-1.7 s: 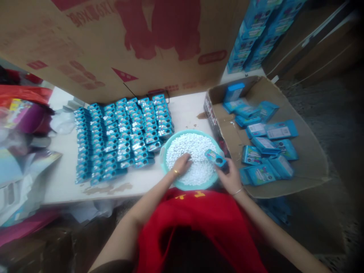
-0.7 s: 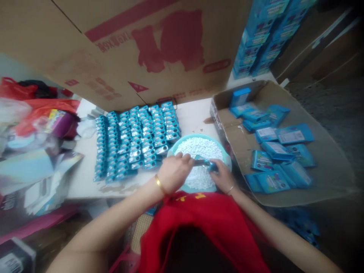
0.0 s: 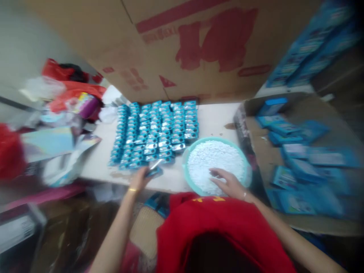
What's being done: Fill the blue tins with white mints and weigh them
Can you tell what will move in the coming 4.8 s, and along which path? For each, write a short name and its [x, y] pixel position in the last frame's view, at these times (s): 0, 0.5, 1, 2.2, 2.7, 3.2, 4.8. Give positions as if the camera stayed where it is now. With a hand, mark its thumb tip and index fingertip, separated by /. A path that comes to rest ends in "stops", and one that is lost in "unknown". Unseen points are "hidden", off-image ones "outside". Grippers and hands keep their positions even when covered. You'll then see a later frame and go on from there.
narrow metal scoop: [155, 165] [161, 156] [199, 172] [213, 164] [225, 164] [202, 160] [206, 158]
blue mint tin: [154, 172] [162, 159] [150, 163] stops
blue mint tin: [284, 178] [284, 174] [272, 166] hidden [232, 165] hidden [232, 168]
left hand: [152, 175]/[150, 171] [165, 164]/[160, 159] [194, 175]/[194, 176] [207, 169]/[208, 164] [216, 166]/[216, 166] [195, 163]/[196, 162] [197, 161]/[198, 161]
right hand: [211, 179]/[208, 171] [288, 179]/[292, 170] [271, 176]/[280, 157] unknown

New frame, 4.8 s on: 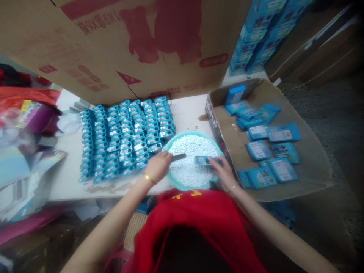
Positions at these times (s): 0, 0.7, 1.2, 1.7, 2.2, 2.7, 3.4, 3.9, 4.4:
narrow metal scoop: [179, 157] [188, 166] [189, 160] [181, 156] [190, 157] [186, 161] [194, 161] [166, 166] [137, 174]
blue mint tin: [206, 161] [208, 163] [205, 161] [206, 165] [207, 168] [204, 164] [201, 164] [170, 175] [137, 181]
left hand: [170, 162]/[172, 162] [183, 168]/[184, 163] [180, 167]/[182, 165] [171, 162]/[173, 162] [188, 162]/[191, 158] [180, 165]/[183, 160] [186, 166]/[187, 165] [172, 180]/[165, 172] [134, 186]/[132, 181]
right hand: [211, 159]/[214, 158] [216, 163]/[216, 161] [203, 160]/[210, 157] unknown

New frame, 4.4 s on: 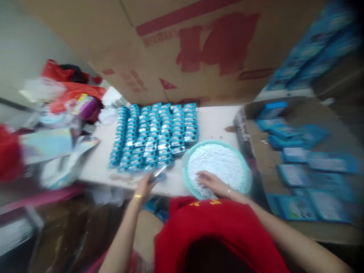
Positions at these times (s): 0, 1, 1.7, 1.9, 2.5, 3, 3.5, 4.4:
narrow metal scoop: [160, 171] [210, 164] [217, 171] [216, 169] [229, 170] [198, 152] [215, 162] [230, 166]
blue mint tin: [294, 176] [299, 168] [256, 180] [250, 175] [231, 172] [239, 170] [251, 171] [231, 168]
left hand: [156, 181]/[155, 177] [207, 168]/[209, 166] [211, 174]/[212, 171] [208, 172]/[210, 168] [219, 172]/[219, 174] [191, 154]/[191, 156] [211, 167]/[215, 165] [218, 167]/[220, 166]
right hand: [196, 180]/[196, 177] [283, 174]/[317, 159] [252, 186]/[258, 177] [249, 181]/[253, 171] [239, 180]/[230, 168] [244, 178]/[240, 166] [249, 177]/[254, 167] [237, 177]/[231, 164]

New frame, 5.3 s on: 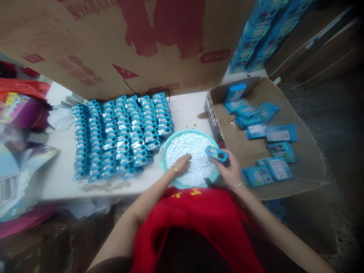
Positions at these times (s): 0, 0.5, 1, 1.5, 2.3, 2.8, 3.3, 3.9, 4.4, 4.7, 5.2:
narrow metal scoop: [191, 158] [187, 160] [199, 161] [178, 164] [190, 159] [201, 163] [185, 164] [146, 162] [182, 162] [177, 171] [187, 165]
blue mint tin: [217, 155] [208, 156] [200, 160] [212, 156] [206, 157] [201, 160] [184, 174] [142, 167] hidden hidden hidden
blue mint tin: [259, 176] [259, 176] [259, 176] [259, 176] [259, 176] [259, 176] [259, 176] [259, 176] [254, 158] [257, 157] [228, 184]
left hand: [189, 163]/[192, 159] [178, 165]/[181, 161] [188, 162]/[191, 160] [173, 167]/[174, 166] [179, 165]/[185, 161] [190, 165]/[191, 166] [181, 178]/[178, 172] [145, 169]/[138, 163] [175, 167]/[175, 166] [170, 174]/[171, 175] [187, 168]/[188, 166]
right hand: [215, 161]/[220, 151] [212, 162]/[209, 152] [204, 166]/[198, 155] [213, 161]/[215, 152] [212, 164]/[207, 153] [205, 165]/[201, 156] [188, 178]/[187, 163] [248, 151]/[249, 145] [248, 165]/[257, 151] [269, 153]/[252, 147] [237, 190]/[228, 182]

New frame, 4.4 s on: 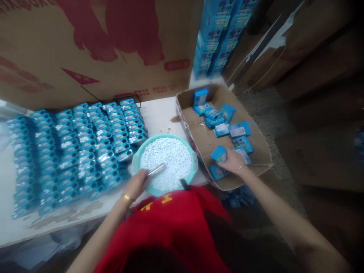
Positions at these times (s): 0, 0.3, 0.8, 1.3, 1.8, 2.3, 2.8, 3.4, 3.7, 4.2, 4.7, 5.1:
narrow metal scoop: [156, 170] [152, 180] [163, 172] [166, 167] [162, 166] [166, 167] [147, 166] [161, 167] [160, 167] [164, 166] [166, 161] [161, 167]
blue mint tin: [220, 155] [215, 155] [196, 184] [189, 166] [174, 164] [173, 166] [178, 163] [181, 159] [174, 162] [174, 165] [181, 159] [182, 158]
left hand: [149, 177]/[150, 175] [145, 185]/[146, 186] [163, 175]/[164, 173] [160, 173]/[161, 169] [152, 172]/[155, 169] [155, 171]/[156, 174] [140, 171]/[141, 170] [154, 173]/[156, 168] [149, 174]/[152, 170] [152, 170]/[153, 171] [165, 167]/[166, 164] [153, 173]/[154, 168]
right hand: [217, 162]/[223, 149] [226, 150]/[214, 146] [205, 188]/[199, 181] [196, 175]/[198, 164] [186, 169]/[180, 160] [183, 170]/[179, 162] [188, 169]/[186, 160] [189, 166]/[190, 157] [186, 167]/[181, 158] [184, 169]/[180, 161] [189, 166]/[191, 157] [190, 166]/[191, 156]

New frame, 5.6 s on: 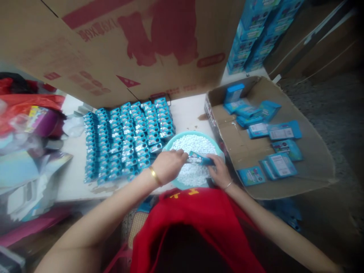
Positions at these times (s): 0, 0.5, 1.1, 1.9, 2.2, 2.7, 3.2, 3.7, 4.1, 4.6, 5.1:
narrow metal scoop: [193, 159] [179, 162] [188, 161] [196, 159] [192, 158] [148, 150] [160, 146] [176, 166] [186, 168] [191, 165] [189, 160]
blue mint tin: [201, 159] [212, 155] [212, 153] [202, 161] [188, 170] [151, 156] hidden hidden hidden hidden hidden
blue mint tin: [283, 165] [283, 165] [283, 165] [283, 165] [283, 165] [283, 165] [281, 160] [264, 152] [235, 172] [220, 165] [203, 159]
left hand: [183, 161]/[184, 163] [173, 163]/[173, 164] [180, 166]/[182, 162] [187, 165]/[187, 162] [186, 177]/[184, 164] [152, 159]/[146, 158] [161, 156]/[157, 151] [170, 168]/[173, 168] [186, 171]/[187, 169] [187, 170]/[188, 166] [180, 165]/[183, 162]
right hand: [210, 165]/[206, 157] [216, 163]/[217, 153] [217, 162]/[219, 153] [208, 166]/[207, 158] [196, 174]/[194, 165] [190, 172]/[188, 165] [263, 150]/[282, 146] [267, 152]/[278, 139] [239, 165]/[229, 161] [218, 170]/[221, 160] [211, 165]/[204, 155]

